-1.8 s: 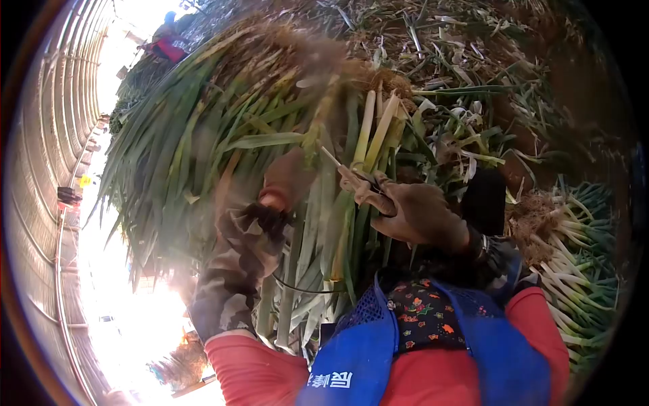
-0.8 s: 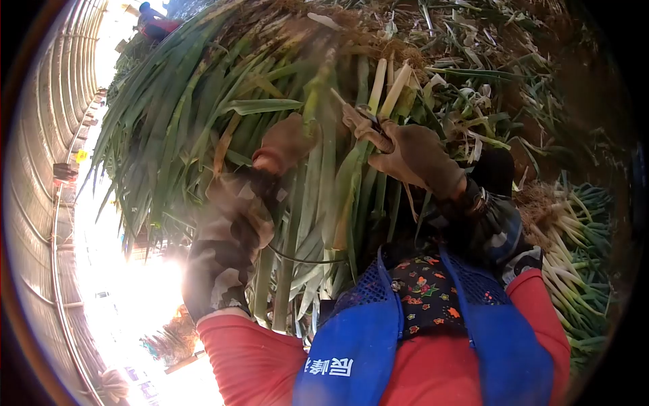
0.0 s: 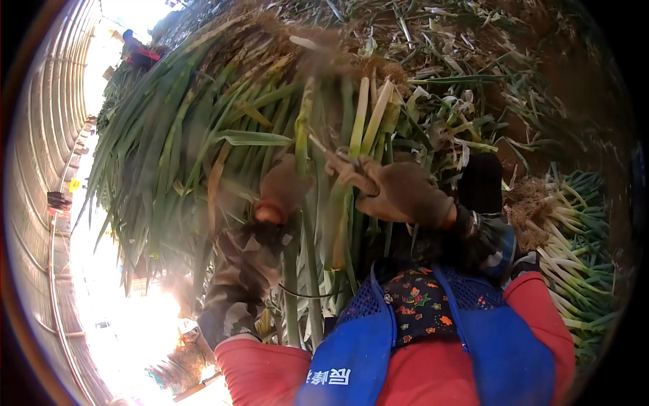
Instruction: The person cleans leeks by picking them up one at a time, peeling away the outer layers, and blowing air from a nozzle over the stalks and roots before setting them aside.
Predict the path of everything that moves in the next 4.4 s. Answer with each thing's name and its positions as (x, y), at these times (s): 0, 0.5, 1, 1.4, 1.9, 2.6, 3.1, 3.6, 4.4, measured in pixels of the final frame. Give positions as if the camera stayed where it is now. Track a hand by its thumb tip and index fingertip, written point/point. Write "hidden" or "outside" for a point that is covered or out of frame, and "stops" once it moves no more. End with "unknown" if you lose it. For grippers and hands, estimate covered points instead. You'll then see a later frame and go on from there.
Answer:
air nozzle gun: (348, 170) (347, 142) (341, 119) (397, 114) (418, 149) (405, 169) (403, 172) (414, 180) (386, 159)
thick leek: (302, 147) (307, 155) (304, 143) (300, 101) (335, 164) (337, 156) stops
leek with loose white skin: hidden hidden hidden hidden hidden (229, 80) (247, 93) (257, 90) (287, 136)
left hand: (311, 178)/(294, 166) (319, 184)/(302, 169) (311, 176)/(305, 162) (311, 110)/(311, 100) (335, 180)/(333, 171) (248, 96)/(241, 95) (257, 106)/(251, 91) (249, 107)/(246, 96) (291, 153)/(291, 145)
right hand: (366, 201)/(369, 167) (357, 164)/(368, 143) (349, 139)/(360, 123) (400, 152)/(398, 125) (423, 187)/(427, 149) (415, 207)/(408, 188) (412, 209)/(413, 167) (427, 216)/(425, 173) (397, 195)/(395, 158)

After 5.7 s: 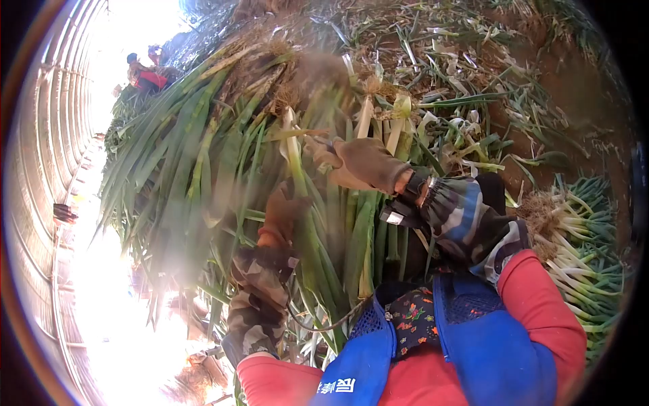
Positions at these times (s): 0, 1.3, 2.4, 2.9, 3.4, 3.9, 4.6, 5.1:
air nozzle gun: (324, 151) (447, 264) stops
thick leek: (354, 198) hidden hidden hidden (358, 161) (361, 159) (370, 171) (385, 179)
leek with loose white skin: (301, 193) (424, 179) (437, 167) (604, 181) hidden hidden hidden hidden
thick leek with folded leaf: (375, 201) (375, 201) (375, 201) (375, 201) (375, 201) (375, 201) (392, 173) (416, 182)
left hand: (312, 198)/(307, 182) (405, 219)/(412, 188) (409, 197)/(410, 170) (359, 170)/(354, 149) (377, 177)/(360, 149) (390, 179)/(371, 150) (379, 182)/(381, 163) (403, 197)/(405, 167)
right hand: (331, 162)/(349, 158) (474, 98)/(455, 80) (447, 163)/(456, 158) (581, 201)/(577, 202) (547, 184)/(543, 176) (447, 209)/(446, 196) (398, 165)/(400, 171) (407, 167)/(399, 166)

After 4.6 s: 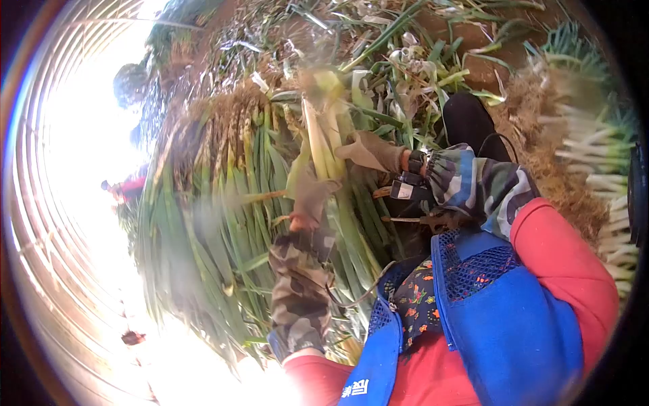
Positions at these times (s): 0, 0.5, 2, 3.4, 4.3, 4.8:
thick leek: (322, 173) (325, 185) (318, 202) (294, 243) (332, 223) (359, 214)
thick leek with folded leaf: (337, 167) (345, 179) (334, 205) (308, 240) (301, 193) (337, 211)
left hand: (336, 178)/(329, 159) (347, 195)/(338, 160) (342, 213)/(341, 192) (312, 255)/(316, 233) (349, 238)/(345, 219) (369, 229)/(362, 210)
right hand: (339, 155)/(348, 156) (336, 162)/(334, 162) (305, 114)/(306, 100) (331, 31)/(331, 18) (330, 36)/(332, 13) (353, 138)/(351, 129)

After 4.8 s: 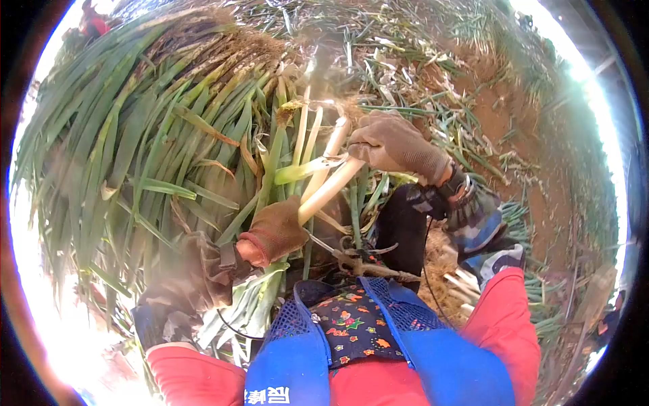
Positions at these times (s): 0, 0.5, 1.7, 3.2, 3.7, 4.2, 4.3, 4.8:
thick leek: (303, 212) (305, 210) (271, 226) (529, 119) (474, 185) (443, 199) (445, 200) (434, 202)
thick leek with folded leaf: (308, 193) (309, 191) (287, 232) (535, 110) (479, 180) (449, 193) (451, 194) (440, 197)
left hand: (300, 231)/(300, 212) (300, 229)/(301, 208) (275, 257)/(289, 236) (209, 188)/(213, 181) (396, 157)/(403, 132) (410, 141)/(417, 134) (409, 143)/(417, 135) (420, 240)/(420, 238)
right hand: (356, 152)/(356, 145) (392, 105)/(382, 101) (449, 67)/(447, 67) (551, 134)/(557, 126) (490, 215)/(498, 210) (464, 232)/(473, 221) (464, 234)/(472, 222) (448, 233)/(459, 227)

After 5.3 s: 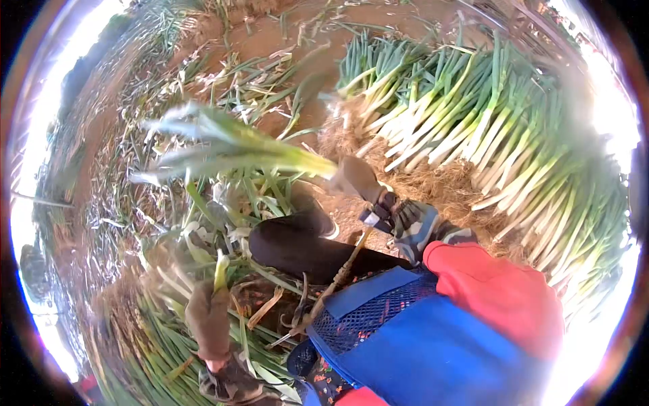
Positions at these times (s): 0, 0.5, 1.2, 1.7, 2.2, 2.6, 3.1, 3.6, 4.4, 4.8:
thick leek: (286, 157) (384, 77) hidden hidden hidden hidden hidden hidden hidden hidden
thick leek with folded leaf: (286, 151) (379, 76) hidden hidden hidden hidden hidden hidden hidden hidden
pair of slender leeks: (189, 292) (189, 292) (189, 292) (197, 311) (227, 338) (221, 348) (213, 380) (225, 389) (220, 350) (224, 181)
left hand: (220, 290)/(219, 285) (217, 324)/(217, 321) (217, 313)/(205, 316) (212, 310)/(202, 312) (234, 334)/(224, 328) (240, 356)/(223, 337) (228, 383)/(218, 367) (246, 398)/(234, 379) (242, 362)/(232, 343) (229, 381)/(216, 368)
right hand: (335, 184)/(333, 168) (387, 94)/(384, 95) (257, 244)/(244, 235) (256, 245)/(246, 239) (193, 316)/(204, 318) (183, 331)/(198, 328) (160, 317)/(141, 284) (152, 241)/(149, 235) (192, 335)/(188, 339) (225, 163)/(213, 153)

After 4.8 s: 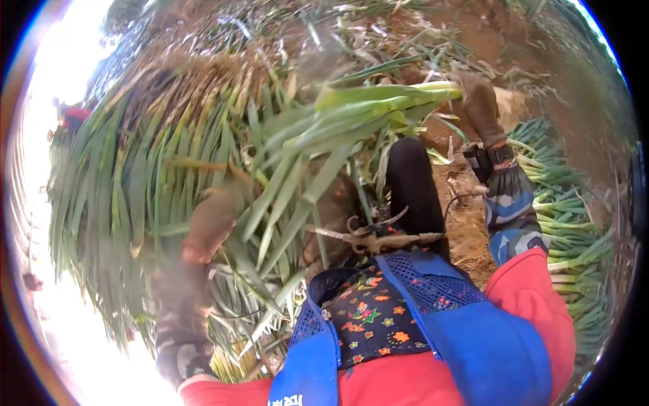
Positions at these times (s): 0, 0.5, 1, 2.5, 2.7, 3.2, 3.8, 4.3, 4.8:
air nozzle gun: (367, 242) (367, 242) (367, 242) (338, 208) (343, 186) (357, 154) (323, 167) (315, 183) (320, 182)
pair of slender leeks: (426, 94) (476, 124) (549, 163) hidden hidden hidden hidden hidden hidden
thin leafy leek: hidden hidden hidden (253, 162) (252, 158) (238, 176) (259, 172) (263, 157) (263, 157)
unpeeled leek: hidden hidden hidden hidden hidden hidden (210, 150) (226, 145) (240, 172)
left hand: (228, 218)/(231, 197) (289, 195)/(297, 172) (306, 225)/(303, 207) (278, 169)/(279, 165) (257, 157)/(241, 149) (243, 195)/(234, 191) (274, 221)/(252, 203) (234, 151)/(234, 152) (280, 182)/(260, 172)
right hand: (450, 87)/(450, 73) (475, 142)/(478, 142) (544, 162)/(541, 166) (358, 231)/(347, 182) (362, 216)/(355, 168) (377, 195)/(366, 151) (340, 191)/(332, 149) (331, 204)/(323, 164) (337, 204)/(330, 167)

